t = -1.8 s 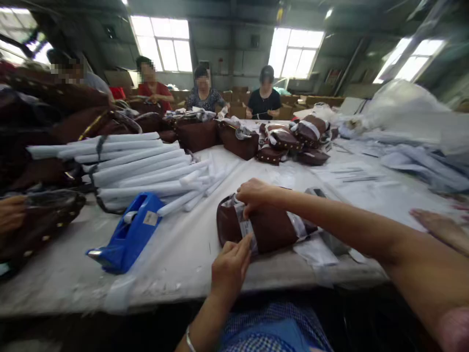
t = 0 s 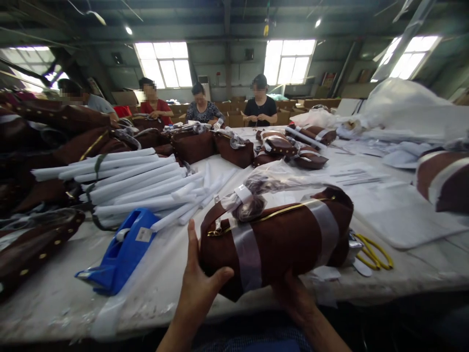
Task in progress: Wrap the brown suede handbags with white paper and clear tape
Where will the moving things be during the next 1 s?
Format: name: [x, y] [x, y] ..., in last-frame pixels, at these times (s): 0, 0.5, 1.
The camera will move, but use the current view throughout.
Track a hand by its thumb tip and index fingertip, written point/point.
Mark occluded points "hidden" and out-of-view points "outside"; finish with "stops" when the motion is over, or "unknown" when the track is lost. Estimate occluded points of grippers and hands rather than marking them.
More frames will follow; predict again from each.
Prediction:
brown suede handbag with two white bands: [277, 238] [255, 246] [256, 245]
left hand: [230, 261]/[188, 222] [203, 241]/[187, 222] [246, 258]/[238, 230]
right hand: [287, 264]/[274, 251] [262, 263]/[259, 252] [257, 262]/[254, 256]

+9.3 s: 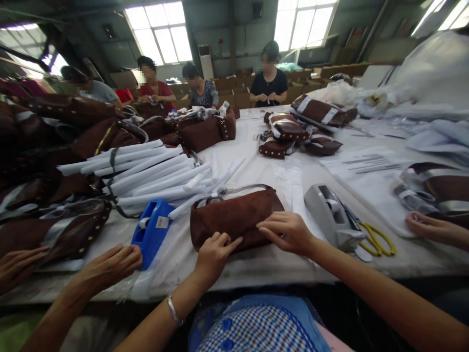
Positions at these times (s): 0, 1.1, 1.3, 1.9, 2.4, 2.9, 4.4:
left hand: [226, 243]/[241, 236] [240, 233]/[245, 217] [242, 235]/[247, 218] [234, 233]/[231, 214] [222, 235]/[209, 214] [221, 237]/[203, 216] [232, 244]/[242, 229]
right hand: [261, 230]/[251, 222] [249, 219]/[254, 191] [252, 215]/[258, 192] [237, 221]/[236, 202] [220, 229]/[219, 202] [213, 232]/[206, 210] [264, 221]/[261, 209]

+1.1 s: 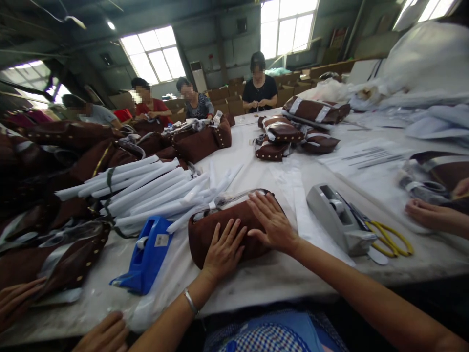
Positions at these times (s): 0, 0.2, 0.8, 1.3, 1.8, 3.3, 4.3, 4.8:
white paper roll: hidden hidden hidden hidden hidden hidden [205, 143] [256, 253]
left hand: [243, 246]/[246, 228] [245, 248]/[248, 229] [236, 247]/[231, 227] [224, 249]/[208, 228] [223, 252]/[202, 231] [235, 259]/[243, 242] [233, 249]/[242, 236] [231, 253]/[242, 236]
right hand: [249, 231]/[251, 201] [253, 225]/[256, 201] [239, 233]/[235, 213] [219, 245]/[215, 217] [212, 248]/[203, 225] [266, 231]/[262, 218] [238, 181]/[238, 173] [298, 241]/[284, 236]

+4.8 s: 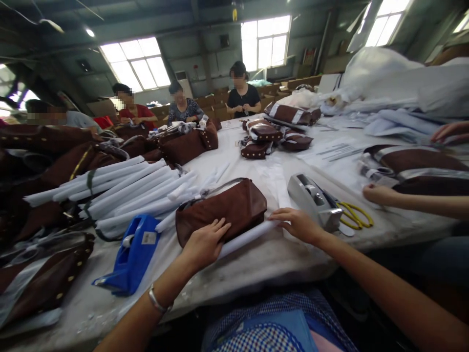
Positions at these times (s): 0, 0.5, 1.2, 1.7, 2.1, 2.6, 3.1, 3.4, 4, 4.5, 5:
brown suede handbag: [221, 215] [222, 215] [219, 215] [217, 214] [222, 220] [221, 205] [212, 199] [210, 198] [209, 196] [219, 204] [233, 226]
white paper roll: [243, 239] [249, 224] [248, 221] [248, 221] [248, 221] [240, 208] [222, 198] [221, 198] [216, 195] [240, 208] hidden
thin white paper strip: hidden hidden hidden hidden hidden [271, 213] [269, 218] [270, 212] [264, 213] [256, 235] [240, 210]
left hand: [220, 240]/[230, 224] [220, 239]/[230, 225] [220, 240]/[228, 226] [215, 244]/[227, 226] [224, 252]/[236, 232] [210, 229]/[217, 211] [205, 223]/[198, 206] [204, 223]/[196, 207] [201, 222]/[189, 206] [210, 228]/[215, 214] [229, 251]/[241, 241]
right hand: [280, 223]/[269, 220] [271, 215]/[266, 207] [258, 228]/[259, 219] [241, 229]/[241, 215] [248, 221]/[245, 220] [246, 227]/[243, 220] [260, 250]/[255, 235] [262, 238]/[255, 237] [241, 232]/[249, 212] [260, 192]/[253, 186] [257, 190]/[249, 195]

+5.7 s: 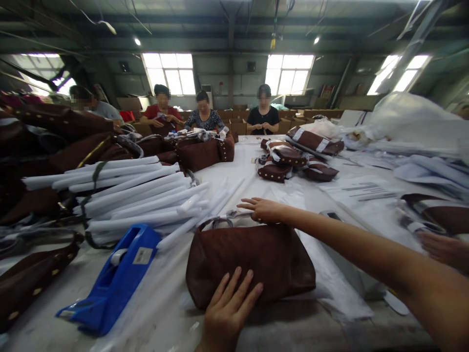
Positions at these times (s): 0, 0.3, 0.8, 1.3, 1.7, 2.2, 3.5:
brown suede handbag: [249, 262] [249, 262] [246, 258] [246, 250] [249, 251] [247, 250] [246, 249]
thin white paper strip: [243, 211] [257, 214] [276, 239] [275, 244] stops
left hand: [247, 297]/[262, 284] [247, 299]/[262, 285] [245, 291]/[260, 276] [250, 284]/[259, 269] [261, 283]/[279, 271] [270, 289]/[284, 277] [265, 290]/[283, 279]
right hand: [258, 219]/[258, 224] [267, 223]/[266, 224] [284, 244]/[275, 246] [286, 267]/[277, 269] [291, 275]/[282, 272] [296, 287]/[291, 287] [304, 301]/[289, 286]

